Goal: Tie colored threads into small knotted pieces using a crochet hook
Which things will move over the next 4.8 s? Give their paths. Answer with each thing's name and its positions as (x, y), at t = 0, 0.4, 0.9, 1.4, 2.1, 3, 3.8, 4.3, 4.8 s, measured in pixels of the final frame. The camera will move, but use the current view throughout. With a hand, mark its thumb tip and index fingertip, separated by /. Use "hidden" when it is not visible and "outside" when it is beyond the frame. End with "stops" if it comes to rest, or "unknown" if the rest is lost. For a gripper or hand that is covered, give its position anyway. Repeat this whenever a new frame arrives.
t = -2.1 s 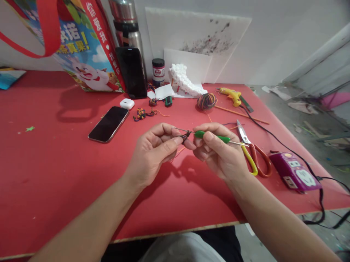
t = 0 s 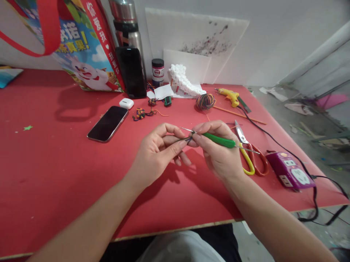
green-handled crochet hook: (219, 140) (208, 141) (205, 144) (203, 145) (203, 144) (202, 151) (211, 143) (218, 142) (217, 146)
multicolored thread with knotted loop: (190, 137) (184, 140) (182, 142) (181, 140) (181, 138) (181, 140) (186, 136) (186, 135) (185, 132)
left hand: (192, 141)/(182, 140) (188, 142)/(182, 138) (185, 147)/(185, 145) (182, 138)/(181, 140) (185, 140)/(180, 135) (187, 141)/(182, 142) (190, 139)/(186, 137) (188, 139)/(191, 128) (185, 137)/(188, 123)
right hand: (193, 136)/(200, 133) (187, 137)/(191, 137) (183, 144)/(186, 142) (186, 139)/(180, 139) (186, 138)/(182, 137) (184, 142)/(178, 145) (189, 139)/(191, 136) (198, 131)/(193, 128) (197, 138)/(195, 135)

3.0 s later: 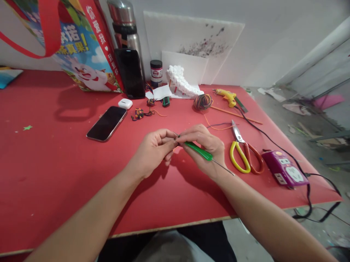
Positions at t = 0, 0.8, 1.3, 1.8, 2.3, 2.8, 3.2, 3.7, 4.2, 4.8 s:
green-handled crochet hook: (197, 149) (206, 141) (213, 140) (211, 144) (206, 145) (206, 146) (206, 146) (205, 150) (204, 139) (203, 141)
multicolored thread with knotted loop: (178, 139) (182, 135) (182, 134) (181, 131) (177, 129) (178, 130) (180, 132) (183, 129) (178, 127) (177, 127)
left hand: (184, 141)/(179, 141) (186, 138)/(182, 136) (184, 138)/(187, 128) (181, 136)/(184, 122) (178, 132)/(180, 120) (178, 132)/(179, 119) (180, 136)/(181, 121) (178, 138)/(179, 121) (174, 137)/(173, 121) (178, 138)/(174, 116)
right hand: (181, 142)/(175, 144) (185, 138)/(187, 135) (194, 130)/(189, 128) (193, 137)/(190, 134) (196, 138)/(188, 134) (195, 138)/(187, 134) (196, 138)/(188, 136) (191, 143)/(187, 133) (196, 135)/(188, 128) (195, 136)/(187, 129)

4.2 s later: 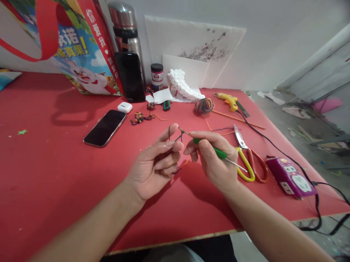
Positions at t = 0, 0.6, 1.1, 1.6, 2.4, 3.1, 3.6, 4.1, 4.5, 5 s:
green-handled crochet hook: (209, 148) (208, 150) (210, 153) (208, 156) (213, 158) (211, 155) (215, 154) (216, 154) stops
multicolored thread with knotted loop: (181, 135) (180, 134) (184, 137) (185, 136) (184, 139) (183, 136) (178, 136) (173, 136) (169, 138) (168, 142)
left hand: (176, 145)/(176, 128) (181, 146)/(176, 123) (185, 145)/(182, 123) (184, 147)/(179, 126) (186, 149)/(181, 123) (179, 147)/(177, 123) (174, 147)/(176, 119) (167, 141)/(175, 121) (159, 140)/(170, 116) (156, 140)/(169, 127)
right hand: (200, 143)/(192, 136) (199, 145)/(191, 137) (198, 146)/(192, 138) (194, 150)/(191, 138) (199, 149)/(192, 143) (199, 148)/(192, 141) (200, 148)/(192, 141) (197, 149)/(188, 144) (196, 153)/(187, 148) (202, 153)/(193, 150)

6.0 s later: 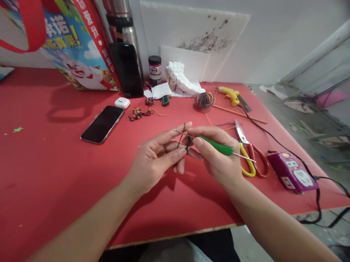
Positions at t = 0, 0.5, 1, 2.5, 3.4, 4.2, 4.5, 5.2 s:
green-handled crochet hook: (215, 145) (233, 136) (273, 135) (206, 142) (214, 143) (206, 146) (209, 150) (209, 146)
multicolored thread with knotted loop: (188, 143) (209, 138) (227, 140) (184, 142) (190, 145) (183, 143) stops
left hand: (191, 151)/(194, 125) (172, 137)/(178, 127) (165, 121)/(168, 113) (189, 148)/(188, 128) (182, 138)/(185, 124) (189, 147)/(178, 117) (190, 147)/(178, 113) (193, 156)/(182, 111)
right hand: (193, 140)/(192, 133) (214, 129)/(216, 127) (236, 130)/(236, 128) (187, 141)/(187, 135) (193, 144)/(192, 138) (190, 144)/(184, 136) (189, 148)/(183, 141) (185, 147)/(191, 141)

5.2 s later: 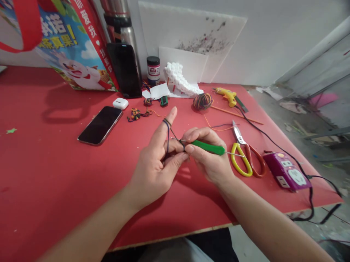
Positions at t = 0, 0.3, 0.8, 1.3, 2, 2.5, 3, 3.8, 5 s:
green-handled crochet hook: (208, 147) (212, 146) (211, 144) (207, 151) (210, 151) (210, 149) (211, 149) (209, 151) (213, 160)
multicolored thread with knotted loop: (184, 146) (184, 144) (181, 141) (179, 145) (181, 140) (179, 140) (180, 140) (178, 139) (181, 142)
left hand: (192, 157)/(181, 113) (185, 150)/(173, 110) (182, 143)/(180, 124) (184, 145)/(177, 120) (180, 136)/(179, 121) (179, 136)/(181, 121) (181, 134)/(182, 124) (182, 136)/(176, 130) (183, 137)/(182, 123)
right hand: (184, 148)/(190, 143) (187, 146)/(194, 141) (186, 142)/(195, 139) (181, 150)/(186, 148) (184, 147)/(189, 146) (185, 145)/(191, 143) (186, 145)/(191, 142) (185, 144)/(188, 147) (193, 149)/(188, 145)

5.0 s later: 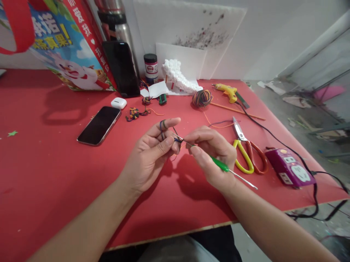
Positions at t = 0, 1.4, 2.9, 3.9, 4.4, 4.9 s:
green-handled crochet hook: (211, 158) (215, 151) (196, 169) (212, 150) (208, 143) (205, 148)
multicolored thread with knotted loop: (178, 140) (171, 140) (173, 141) (170, 138) (173, 136) (176, 138)
left hand: (180, 136)/(179, 121) (170, 132)/(170, 114) (172, 132)/(167, 115) (170, 132)/(163, 110) (175, 133)/(165, 112) (175, 135)/(161, 99)
right hand: (190, 147)/(185, 143) (195, 145)/(189, 148) (178, 156)/(174, 149) (190, 142)/(187, 147) (199, 135)/(189, 137) (193, 142)/(186, 140)

